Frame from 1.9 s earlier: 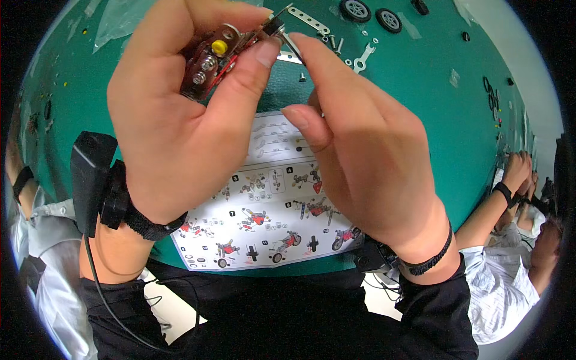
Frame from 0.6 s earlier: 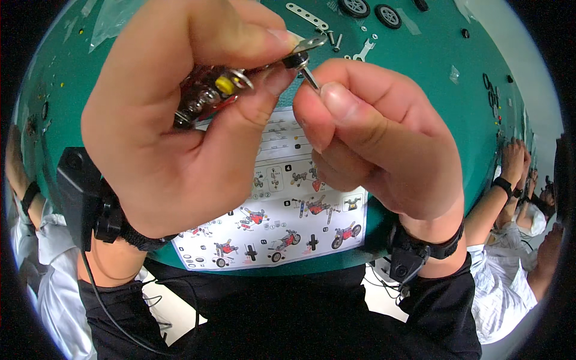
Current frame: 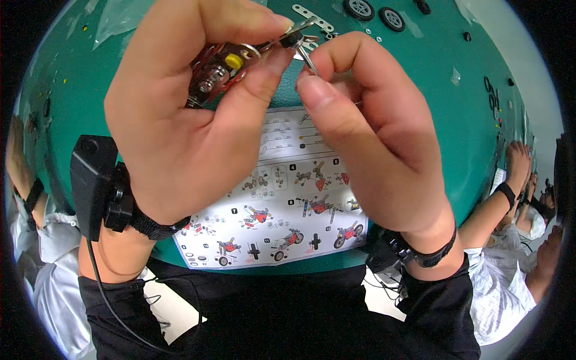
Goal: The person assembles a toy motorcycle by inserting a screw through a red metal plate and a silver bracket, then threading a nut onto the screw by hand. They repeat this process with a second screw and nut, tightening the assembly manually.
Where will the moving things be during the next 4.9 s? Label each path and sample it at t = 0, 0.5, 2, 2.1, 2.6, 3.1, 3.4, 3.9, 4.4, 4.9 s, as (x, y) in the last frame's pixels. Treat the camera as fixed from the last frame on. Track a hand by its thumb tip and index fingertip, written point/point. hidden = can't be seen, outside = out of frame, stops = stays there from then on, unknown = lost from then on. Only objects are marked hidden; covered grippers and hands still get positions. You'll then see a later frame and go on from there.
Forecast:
red and silver toy motorcycle assembly: (225, 69) (237, 65) (226, 70) (227, 69) (230, 43) (256, 80) (260, 84) (259, 74) (290, 142) (285, 94)
small metal screwdriver: (307, 59) (315, 52) (305, 61) (303, 59) (340, 42) hidden hidden hidden hidden hidden
left hand: (251, 64)/(252, 33) (262, 61)/(259, 32) (250, 66)/(258, 36) (248, 61)/(247, 29) (269, 43)/(262, 12) (299, 94)/(286, 60) (292, 101)/(280, 64) (272, 89)/(293, 31) (267, 117)/(286, 77) (262, 88)/(301, 44)
right hand: (306, 95)/(297, 93) (323, 70)/(313, 65) (322, 71)/(282, 83) (316, 77)/(279, 81) (348, 65)/(332, 62) (324, 101)/(323, 92) unknown

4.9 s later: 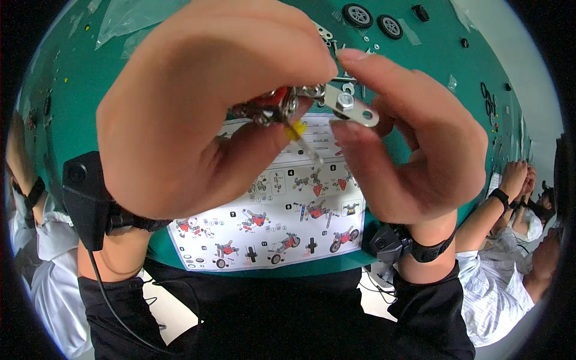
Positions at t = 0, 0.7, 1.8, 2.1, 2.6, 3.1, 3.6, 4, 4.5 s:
red and silver toy motorcycle assembly: (286, 103) (269, 64) (334, 37) (336, 30) (336, 32) (334, 33) (326, 47) (318, 55) (287, 82)
left hand: (264, 95)/(304, 54) (285, 85)/(290, 19) (316, 68)/(328, 28) (321, 66)/(332, 27) (320, 71)/(332, 31) (313, 76)/(327, 34) (304, 77)/(322, 33) (298, 77)/(317, 33) (288, 94)/(319, 34)
right hand: (360, 112)/(347, 76) (331, 118)/(337, 103) (356, 104)/(352, 95) (350, 108)/(363, 117) (348, 108)/(351, 106) (355, 104)/(345, 82) (352, 95)/(344, 89) (340, 100)/(345, 103) (349, 104)/(359, 119)

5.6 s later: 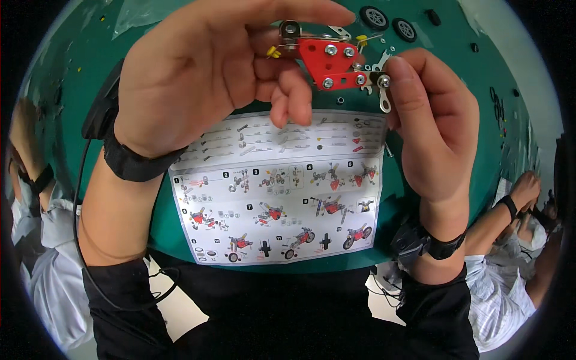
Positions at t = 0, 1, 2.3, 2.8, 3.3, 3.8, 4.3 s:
red and silver toy motorcycle assembly: (331, 61) (335, 56) (341, 41) hidden hidden hidden hidden
paper instruction sheet: (281, 184) (281, 184) (281, 184) (277, 182) (278, 171) (284, 147) (279, 150)
left hand: outside/(339, 21) (328, 27)/(336, 7) (315, 0)/(322, 26) outside outside outside outside
right hand: (392, 68)/(378, 78) (398, 78)/(373, 67) (409, 66)/(391, 64) (371, 121)/(386, 120) (366, 111)/(385, 115) (370, 91)/(391, 102) (395, 115)/(416, 114)

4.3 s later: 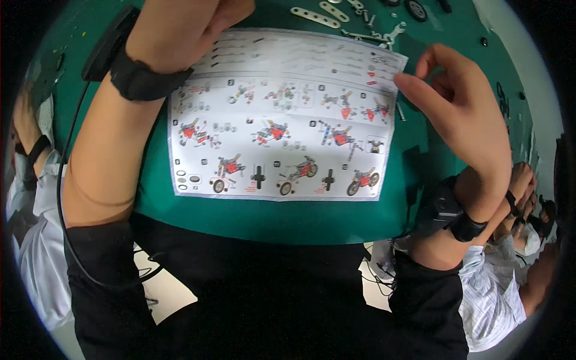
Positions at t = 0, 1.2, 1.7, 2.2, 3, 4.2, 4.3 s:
red and silver toy motorcycle assembly: hidden outside (338, 22) (341, 22) outside (351, 26) (350, 27)
left hand: outside outside outside outside outside (333, 24)/outside (329, 29)/outside
right hand: (404, 84)/(425, 86) (410, 112)/(418, 109) (407, 102)/(416, 103) (413, 101)/(423, 103) (367, 88)/(389, 90) (369, 45)/(358, 54) (367, 45)/(359, 55)

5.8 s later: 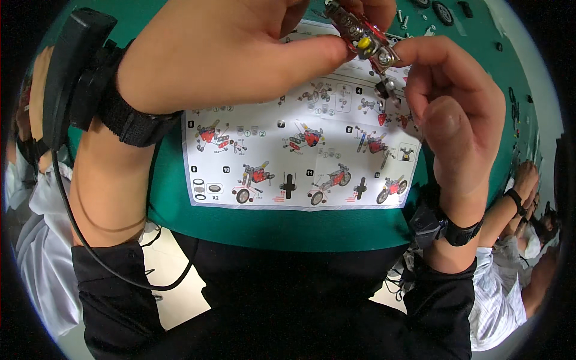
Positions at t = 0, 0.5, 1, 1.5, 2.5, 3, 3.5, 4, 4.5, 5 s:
red and silver toy motorcycle assembly: (367, 43) (373, 56) (405, 62) (424, 67) (434, 38) (420, 40) (407, 27) (408, 23) (411, 24) (415, 34)
left hand: (336, 44)/(375, 17) (347, 31)/(395, 9) (346, 9)/outside outside (345, 2)/outside (348, 58)/(314, 14) (353, 47)/(306, 20) (346, 45)/(301, 18) (356, 51)/(307, 19) (353, 55)/(289, 19)
right hand: (424, 81)/(393, 53) (422, 46)/(403, 16) (431, 61)/(402, 30) (441, 72)/(414, 30) (444, 55)/(414, 13) (442, 54)/(417, 27) (417, 43)/(399, 23) (426, 41)/(395, 12) (427, 45)/(402, 17) (431, 48)/(406, 18)

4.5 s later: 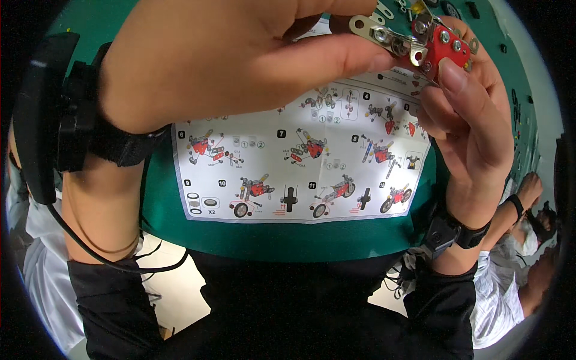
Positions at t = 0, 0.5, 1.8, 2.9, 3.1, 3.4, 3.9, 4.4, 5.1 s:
red and silver toy motorcycle assembly: (436, 45) (433, 49) (444, 44) (443, 49) (437, 47) (441, 46) (447, 50) (450, 50) (459, 42)
left hand: (380, 74)/(330, 34) (375, 76)/(309, 33) (343, 84)/(260, 38) (340, 79)/(249, 35) unknown
right hand: (448, 67)/(418, 27) (451, 70)/(422, 28) (469, 69)/(427, 23) (468, 66)/(431, 22) (463, 63)/(422, 19) (464, 68)/(422, 21) (470, 78)/(429, 25) (468, 75)/(428, 37) (487, 79)/(444, 68)

